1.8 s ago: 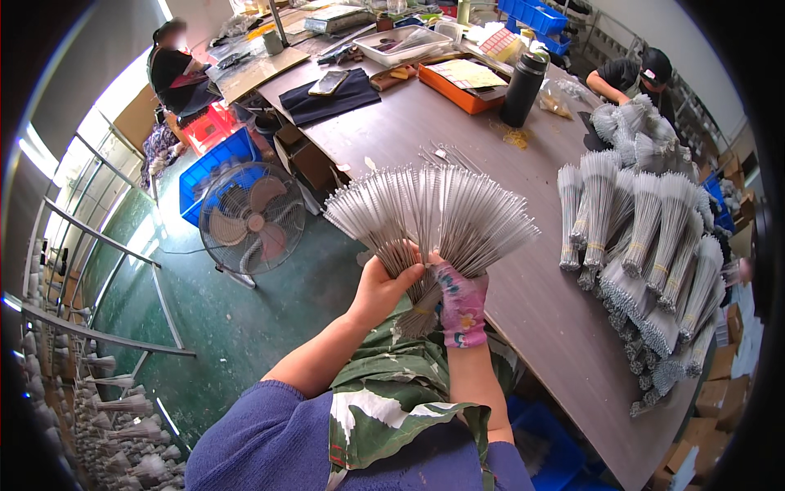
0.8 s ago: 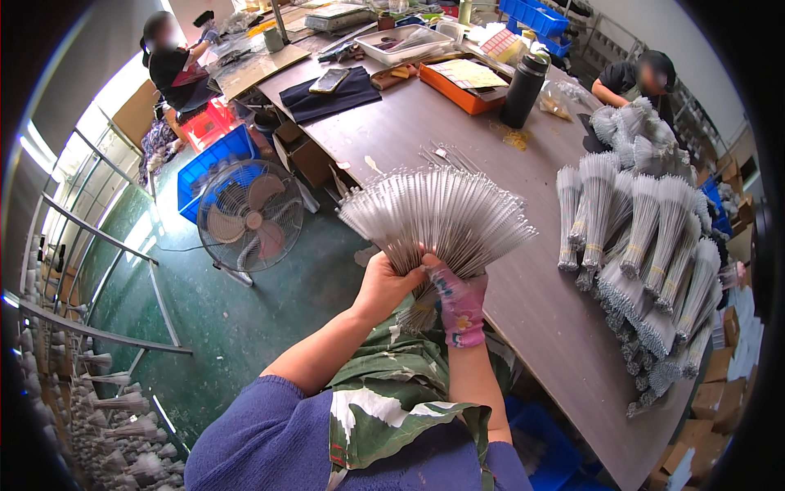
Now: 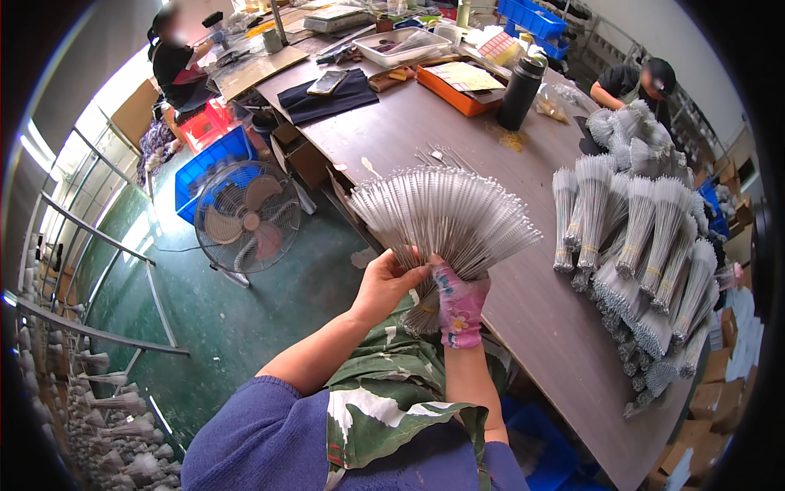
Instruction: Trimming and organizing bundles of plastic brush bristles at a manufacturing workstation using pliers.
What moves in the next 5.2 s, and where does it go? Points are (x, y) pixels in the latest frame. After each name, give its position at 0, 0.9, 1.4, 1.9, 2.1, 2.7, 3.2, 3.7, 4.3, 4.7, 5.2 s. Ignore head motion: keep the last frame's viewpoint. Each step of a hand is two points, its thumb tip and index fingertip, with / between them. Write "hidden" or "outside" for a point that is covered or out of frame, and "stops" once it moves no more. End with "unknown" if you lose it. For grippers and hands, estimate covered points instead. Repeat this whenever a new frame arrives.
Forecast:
fanned bundle of white wire brushes: (439, 236) (438, 238) (447, 235) (446, 242) (458, 234) (446, 244) (452, 239) (445, 235) (440, 227) stops
left hand: (422, 269)/(421, 254) (418, 264)/(419, 256) (419, 263)/(423, 253) (399, 309)/(409, 288) (404, 331)/(407, 327) (404, 324)/(422, 295) (425, 271)/(427, 250) (413, 262)/(414, 242) (407, 261)/(406, 245) (404, 255)/(402, 248) (412, 259)/(402, 253)
right hand: (435, 255)/(448, 244) (459, 249)/(476, 241) (456, 254)/(467, 244) (457, 252)/(474, 245) (470, 244)/(483, 241) (443, 257)/(456, 250) (432, 257)/(445, 244) (442, 243)/(458, 235) (422, 250)/(432, 238) (430, 242)/(444, 232) (433, 245)/(449, 234)

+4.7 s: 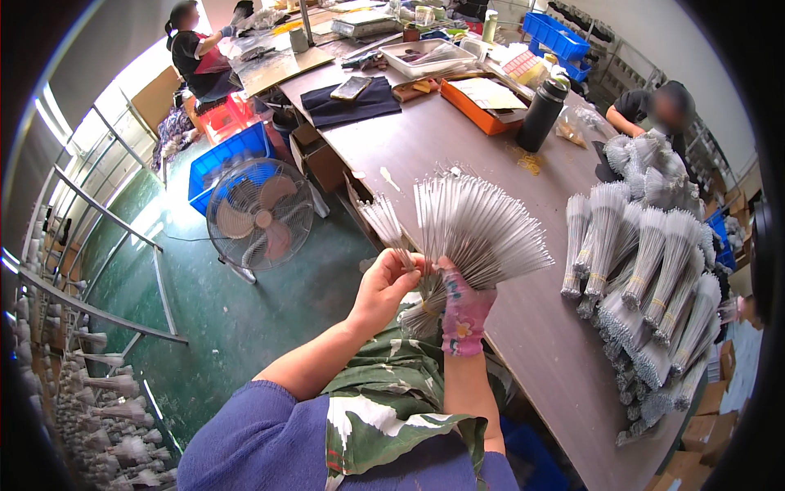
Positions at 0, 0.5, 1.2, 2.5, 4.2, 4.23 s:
fanned bundle of white wire brushes: (454, 243) (454, 249) (455, 254) (440, 250) (459, 259) (459, 260)
right hand: (443, 261)/(458, 252) (446, 264)/(462, 254) (446, 266)/(461, 259) (443, 264)/(454, 257) (462, 271)/(476, 266) (463, 272)/(476, 268)

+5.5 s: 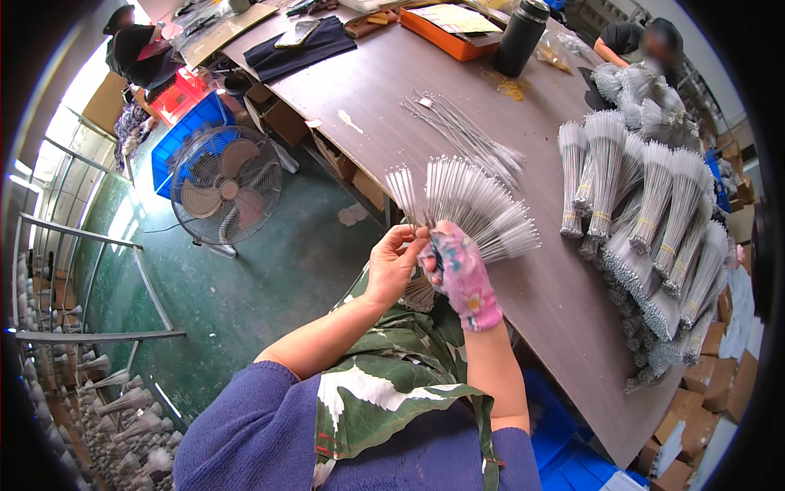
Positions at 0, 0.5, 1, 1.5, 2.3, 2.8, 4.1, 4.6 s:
fanned bundle of white wire brushes: (456, 214) (459, 211) (445, 217) (438, 219) (431, 225) (435, 228) (318, 196) (339, 201)
blue-handled cutting pliers: (429, 241) (423, 227) (459, 235) (456, 235) (459, 233) (458, 234) (408, 200) (436, 215)
left hand: (423, 241)/(421, 233) (419, 242)/(420, 232) (424, 240)/(420, 230) (419, 237)/(423, 228) (420, 246)/(406, 245) (436, 252)/(431, 244) (369, 258)/(369, 224) (365, 243)/(367, 230)
right hand: (448, 224)/(426, 236) (429, 215)/(419, 234) (462, 223)/(449, 226) (447, 228)/(459, 218) (448, 229)/(461, 220) (453, 236)/(461, 222) (370, 210)/(374, 187) (402, 210)/(413, 206)

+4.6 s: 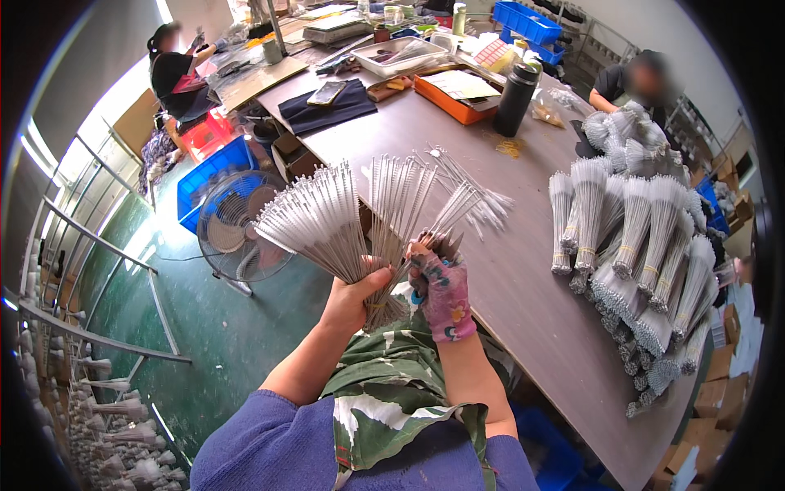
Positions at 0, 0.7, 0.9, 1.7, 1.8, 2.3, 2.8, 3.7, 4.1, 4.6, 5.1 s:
fanned bundle of white wire brushes: (365, 238) (352, 232) (357, 232) (358, 235) (360, 234) (354, 234) (352, 232) (361, 231) (387, 232) (423, 230) (410, 225)
blue-handled cutting pliers: (442, 252) (431, 243) (436, 247) (434, 242) (431, 242) (430, 243) (431, 244) (439, 246) (455, 255) (475, 260) (462, 250)
left hand: (384, 274)/(386, 264) (377, 260)/(375, 252) (380, 260)/(378, 254) (383, 260)/(381, 250) (388, 264)/(387, 252) (381, 267)/(376, 252) (379, 266)/(373, 250) (385, 269)/(382, 256) (398, 264)/(399, 250) (427, 262)/(432, 247) (416, 264)/(418, 248)
right hand: (415, 247)/(424, 245) (409, 235)/(408, 235) (419, 241)/(416, 241) (408, 235)/(410, 230) (401, 236)/(404, 231) (409, 229)/(407, 229) (413, 231)/(404, 224) (416, 237)/(412, 225) (437, 243)/(431, 233) (448, 247)/(459, 230) (433, 243)/(438, 227)

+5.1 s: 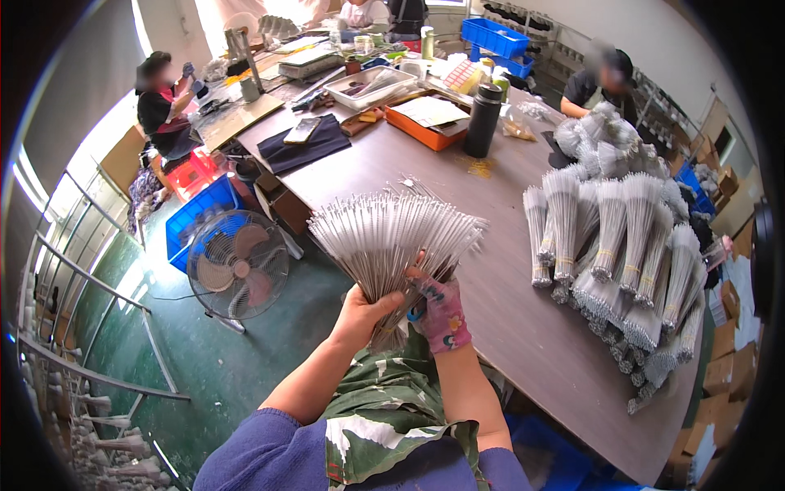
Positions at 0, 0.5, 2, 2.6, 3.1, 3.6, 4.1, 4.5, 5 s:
fanned bundle of white wire brushes: (388, 258) (305, 268) (333, 260) (312, 266) (309, 265) (307, 265) (320, 264) (311, 265) (332, 266)
blue-handled cutting pliers: (439, 277) (379, 270) (399, 273) (372, 267) (376, 267) (378, 268) (380, 268) (380, 269) (394, 270)
left hand: (396, 294)/(398, 279) (325, 292)/(323, 286) (345, 287)/(345, 283) (334, 293)/(327, 280) (324, 290)/(319, 276) (335, 292)/(322, 275) (342, 294)/(329, 278) (334, 292)/(323, 276) (330, 295)/(325, 273)
right hand: (411, 273)/(415, 258) (351, 270)/(356, 259) (369, 271)/(370, 259) (340, 270)/(338, 259) (348, 265)/(345, 256) (352, 267)/(355, 262) (356, 258)/(358, 255) (361, 258)/(356, 258) (367, 267)/(362, 261)

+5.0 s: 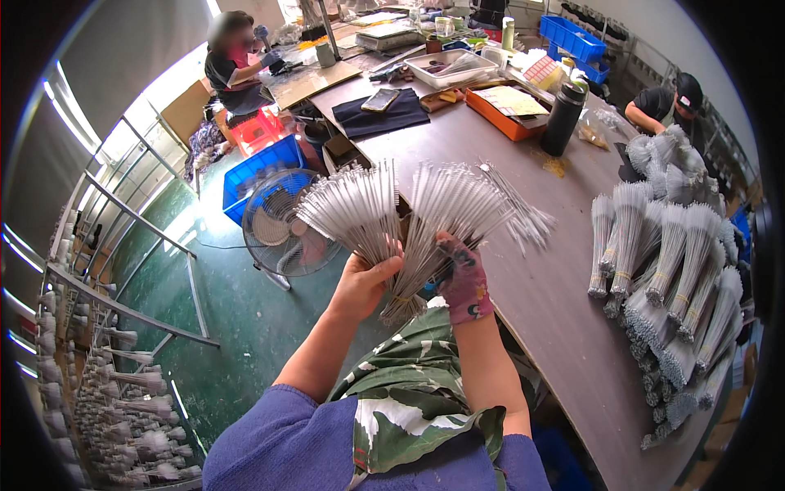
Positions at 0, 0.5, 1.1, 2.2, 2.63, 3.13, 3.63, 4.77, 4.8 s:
left hand: (396, 262)/(393, 239) (409, 264)/(398, 251) (395, 252)/(385, 240) (401, 265)/(396, 246) (408, 260)/(406, 241) (414, 256)/(416, 245) (415, 271)/(414, 248) stops
right hand: (437, 240)/(432, 234) (427, 243)/(424, 234) (430, 237)/(428, 234) (419, 247)/(425, 229) (426, 242)/(429, 228) (419, 248)/(431, 227) (436, 248)/(435, 235) (421, 250)/(426, 234) (421, 250)/(425, 234)

